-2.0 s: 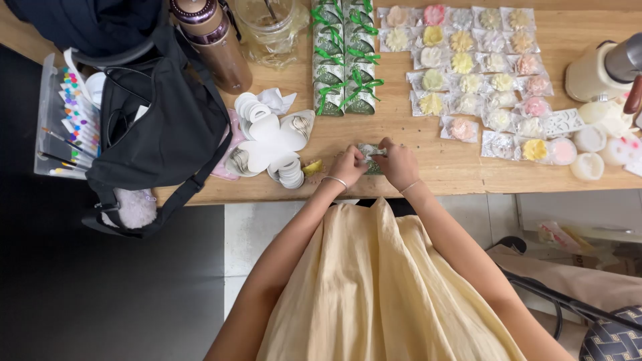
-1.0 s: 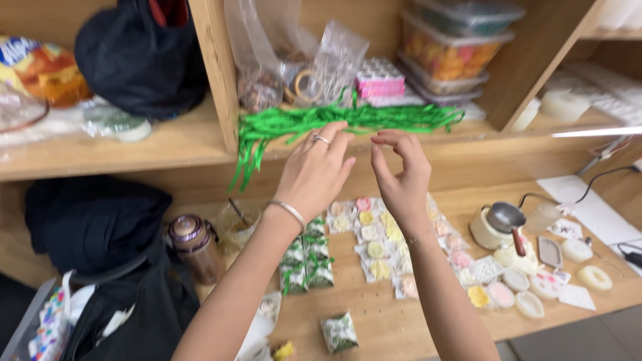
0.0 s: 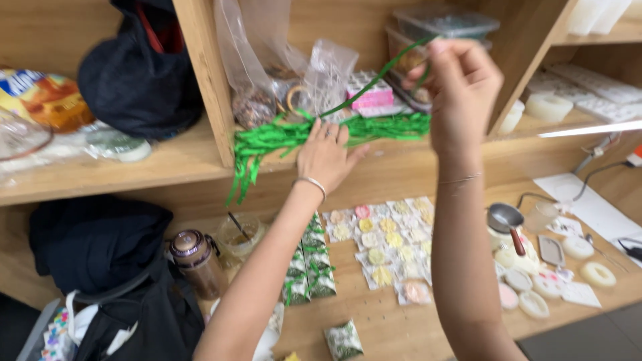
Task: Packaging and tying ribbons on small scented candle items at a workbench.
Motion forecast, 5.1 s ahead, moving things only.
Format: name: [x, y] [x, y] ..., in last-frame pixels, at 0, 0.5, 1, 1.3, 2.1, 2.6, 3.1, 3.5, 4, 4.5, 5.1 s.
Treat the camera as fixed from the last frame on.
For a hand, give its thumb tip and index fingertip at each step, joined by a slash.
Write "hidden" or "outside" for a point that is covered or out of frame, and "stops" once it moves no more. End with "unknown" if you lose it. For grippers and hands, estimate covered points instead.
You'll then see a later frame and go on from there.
small green-and-white patterned gift box: [343, 340] [343, 340] [343, 340] [343, 340] [343, 340] [346, 340] [357, 348] [360, 350] [343, 339] [343, 319] [339, 316]
single green ribbon: [386, 70] [403, 232] [385, 303] [397, 323] outside outside outside outside [358, 340] [355, 296] [350, 291]
left hand: [366, 148]/[343, 131] [344, 232]/[341, 213] [307, 324]/[311, 313] [395, 347]/[387, 335] [366, 360]/[360, 353] [344, 333]/[341, 322] [354, 345]/[362, 335] [354, 343]/[355, 337] [324, 295]/[328, 303] [352, 288]/[346, 266] [353, 272]/[354, 268]
right hand: [440, 45]/[435, 47] [458, 224]/[456, 220] [409, 295]/[410, 289] [408, 297]/[411, 293] outside/[357, 352] [375, 343]/[374, 340] [368, 342]/[366, 344] [370, 346]/[367, 346] [387, 350]/[381, 347] [373, 293]/[364, 283] [361, 275]/[356, 279]

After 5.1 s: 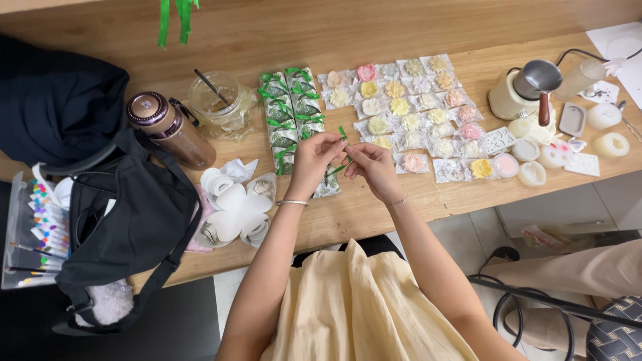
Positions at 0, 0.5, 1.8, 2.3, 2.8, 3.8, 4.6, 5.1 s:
small green-and-white patterned gift box: [327, 185] [330, 181] [325, 180] [325, 178] [332, 179] [345, 188] stops
single green ribbon: [339, 164] [336, 156] [329, 169] [331, 163] [333, 172] [347, 183] stops
left hand: [343, 144]/[344, 141] [339, 151]/[333, 143] [326, 156]/[319, 151] [306, 152]/[302, 149] [271, 156]/[269, 154] [342, 183]/[346, 179] [336, 180]/[342, 176] [337, 178]/[342, 176]
right hand: [352, 149]/[346, 153] [339, 161]/[348, 155] [334, 182]/[337, 178] [364, 173]/[359, 178] [410, 175]/[416, 180] [348, 186]/[353, 180] [351, 184]/[351, 180] [349, 184]/[348, 178]

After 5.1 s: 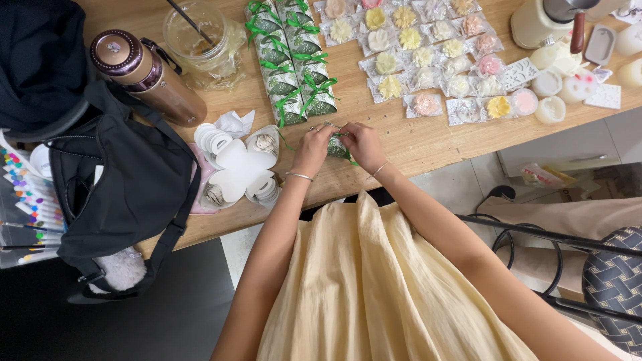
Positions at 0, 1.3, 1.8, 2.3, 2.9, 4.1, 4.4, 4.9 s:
right hand: [344, 138]/[342, 132] [348, 126]/[344, 125] [346, 125]/[346, 120] [346, 123]/[345, 120] [344, 131]/[339, 127] [341, 126]/[341, 124] stops

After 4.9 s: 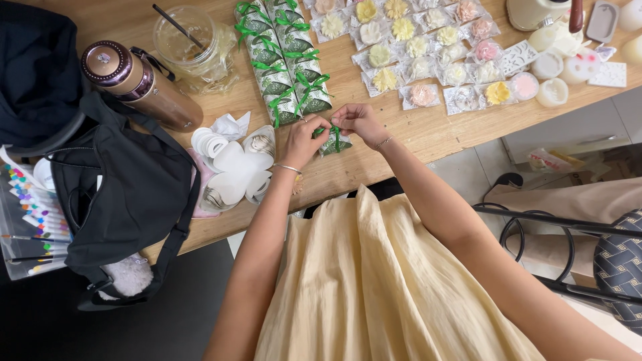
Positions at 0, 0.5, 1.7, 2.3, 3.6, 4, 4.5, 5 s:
small green-and-white patterned gift box: [335, 142] [335, 144] [339, 146] [334, 145] [323, 135] [322, 135] [322, 136] [330, 145]
single green ribbon: [334, 132] [333, 137] [329, 127] [326, 128] [321, 132] [321, 132] [321, 132] [332, 135]
left hand: [327, 131]/[327, 126] [327, 129]/[322, 126] [338, 128]/[339, 135] [333, 130]/[338, 131] [350, 137]/[354, 138] [352, 134]/[356, 136] [313, 126]/[304, 120] [328, 129]/[319, 128]
right hand: [335, 120]/[334, 119] [334, 123]/[332, 122] [336, 122]/[332, 123] [332, 123]/[328, 122] [314, 117]/[310, 117] [313, 119]/[308, 117] [334, 135]/[336, 121] [346, 131]/[348, 133]

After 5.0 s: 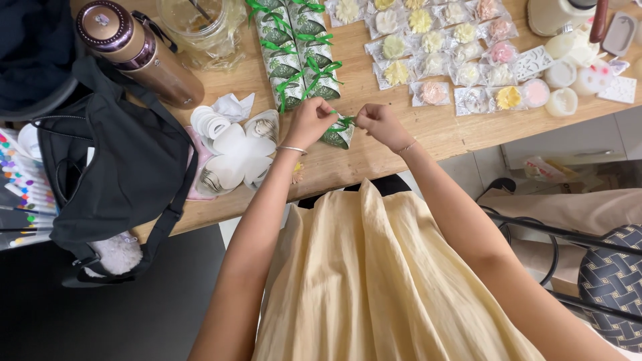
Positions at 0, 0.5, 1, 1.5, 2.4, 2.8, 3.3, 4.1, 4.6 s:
small green-and-white patterned gift box: [338, 132] [331, 120] [333, 119] [334, 120] [335, 122] [336, 123] [334, 121] [343, 123] [332, 122]
single green ribbon: [342, 122] [333, 112] [331, 110] [331, 110] [338, 114] [340, 113] [335, 112] [344, 112] [334, 110]
left hand: [338, 116]/[329, 114] [324, 97]/[323, 100] [327, 93]/[326, 98] [322, 95]/[324, 100] [331, 106]/[323, 108] [332, 105]/[327, 106] [330, 107]/[323, 100] [338, 123]/[337, 121] [321, 106]/[322, 100]
right hand: [356, 120]/[358, 123] [353, 92]/[349, 97] [339, 106]/[346, 88] [336, 108]/[344, 93] [346, 118]/[347, 112] [334, 119]/[338, 109] [339, 120]/[341, 108] [344, 95]/[345, 95] [344, 99]/[342, 97]

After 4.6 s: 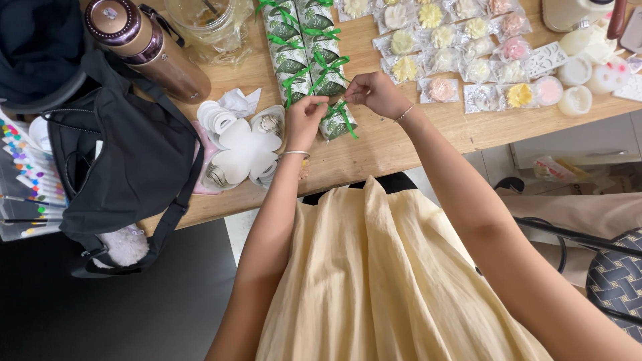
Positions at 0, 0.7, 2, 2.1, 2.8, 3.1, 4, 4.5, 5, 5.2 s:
small green-and-white patterned gift box: [337, 122] [337, 118] [306, 123] stops
single green ribbon: [339, 110] [340, 108] [307, 118] stops
white petal-shaped unfolded paper box: [247, 149] [247, 149] [247, 149] [247, 149] [247, 149] [236, 147] [306, 69] [374, 133] [384, 124] [384, 124]
left hand: [326, 106]/[327, 100] [318, 99]/[322, 100] [301, 136]/[292, 124] [299, 139]/[289, 130] [258, 200]/[232, 176] [260, 198]/[240, 178] [251, 181]/[225, 170] [300, 163]/[291, 152] [308, 149]/[306, 138] [307, 139]/[305, 129]
right hand: [350, 100]/[348, 97] [358, 84]/[355, 84] [320, 137]/[318, 99] [318, 135]/[316, 101] [269, 180]/[245, 158] [268, 179]/[253, 172] [387, 92]/[378, 98] [377, 161]/[383, 163] [408, 47]/[406, 45] [400, 6]/outside

